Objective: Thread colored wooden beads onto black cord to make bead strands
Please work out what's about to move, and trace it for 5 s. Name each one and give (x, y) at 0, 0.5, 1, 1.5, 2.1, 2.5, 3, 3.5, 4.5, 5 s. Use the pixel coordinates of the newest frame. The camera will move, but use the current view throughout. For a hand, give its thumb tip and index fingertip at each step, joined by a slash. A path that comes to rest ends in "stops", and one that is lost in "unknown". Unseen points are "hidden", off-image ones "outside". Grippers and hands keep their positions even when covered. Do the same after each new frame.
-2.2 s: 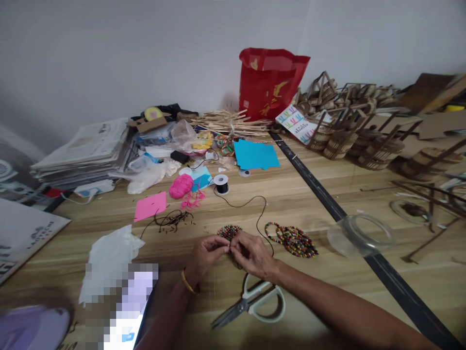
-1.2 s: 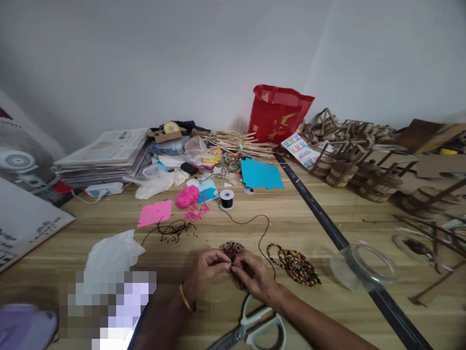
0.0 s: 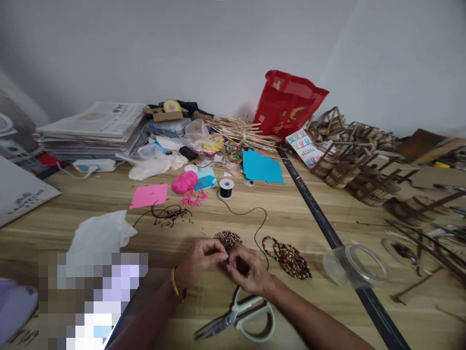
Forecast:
left hand: (227, 257)/(225, 258) (228, 257)/(226, 259) (225, 255)/(223, 257) (224, 256)/(223, 257) (211, 236)/(212, 237) (209, 243)/(210, 246) (211, 246)/(212, 249) (207, 249)/(208, 251) (208, 254)/(210, 256) (209, 250)/(210, 253)
right hand: (229, 267)/(231, 268) (228, 263)/(230, 263) (228, 260)/(226, 261) (227, 259)/(226, 261) (229, 257)/(227, 258) (229, 257)/(228, 261) (229, 257)/(228, 262) (226, 258)/(225, 258) (227, 258)/(226, 262) (228, 258)/(227, 263)

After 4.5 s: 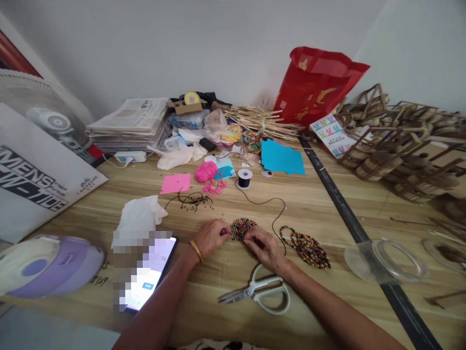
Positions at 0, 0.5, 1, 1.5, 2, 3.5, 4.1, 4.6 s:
left hand: (228, 236)/(230, 238) (229, 233)/(230, 235) (230, 234)/(232, 233) (231, 232)/(233, 233) (238, 230)/(237, 235) (242, 237)/(242, 241) (242, 236)/(242, 237) (243, 239)/(243, 237)

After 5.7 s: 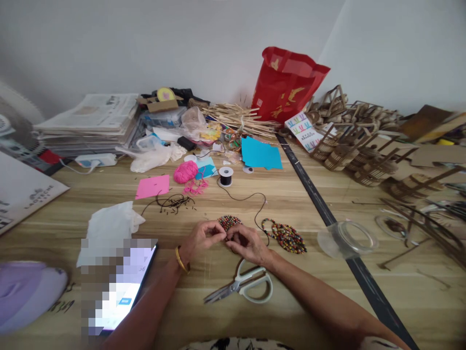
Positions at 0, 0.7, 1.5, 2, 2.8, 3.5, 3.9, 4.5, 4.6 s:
left hand: (226, 236)/(225, 239) (226, 237)/(224, 240) (212, 225)/(214, 226) (212, 227)/(214, 230) (214, 230)/(216, 233) (215, 230)/(216, 233) (215, 229)/(216, 230) (223, 232)/(223, 230) (223, 233)/(224, 231)

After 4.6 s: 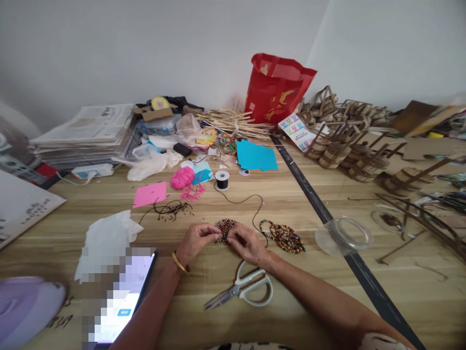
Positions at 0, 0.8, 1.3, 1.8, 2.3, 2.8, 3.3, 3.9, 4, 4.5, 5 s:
right hand: (229, 239)/(229, 242) (229, 239)/(229, 242) (229, 240)/(229, 242) (229, 240)/(229, 243) (228, 240)/(228, 243) (227, 243)/(228, 241) (226, 245)/(228, 242) (235, 233)/(233, 245) (236, 232)/(232, 243) (227, 244)/(227, 243) (228, 242)/(227, 244)

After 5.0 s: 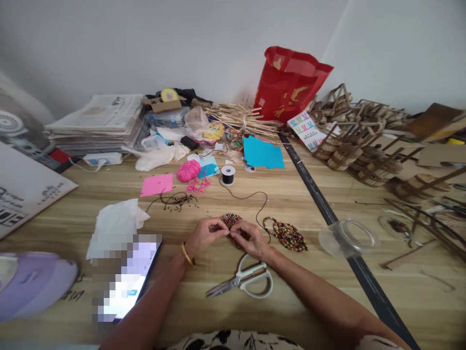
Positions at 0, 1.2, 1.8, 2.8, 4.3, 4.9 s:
left hand: (230, 233)/(228, 235) (218, 220)/(218, 222) (217, 223)/(220, 223) (220, 227)/(223, 229) (217, 228)/(219, 229) (226, 231)/(226, 230)

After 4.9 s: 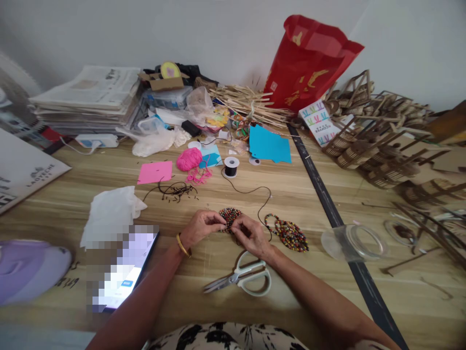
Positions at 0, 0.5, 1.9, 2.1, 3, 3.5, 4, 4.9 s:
right hand: (234, 229)/(233, 232) (233, 229)/(233, 232) (233, 230)/(233, 232) (233, 230)/(233, 233) (231, 235)/(230, 232) (243, 226)/(243, 238) (263, 201)/(260, 209) (250, 248)/(246, 248)

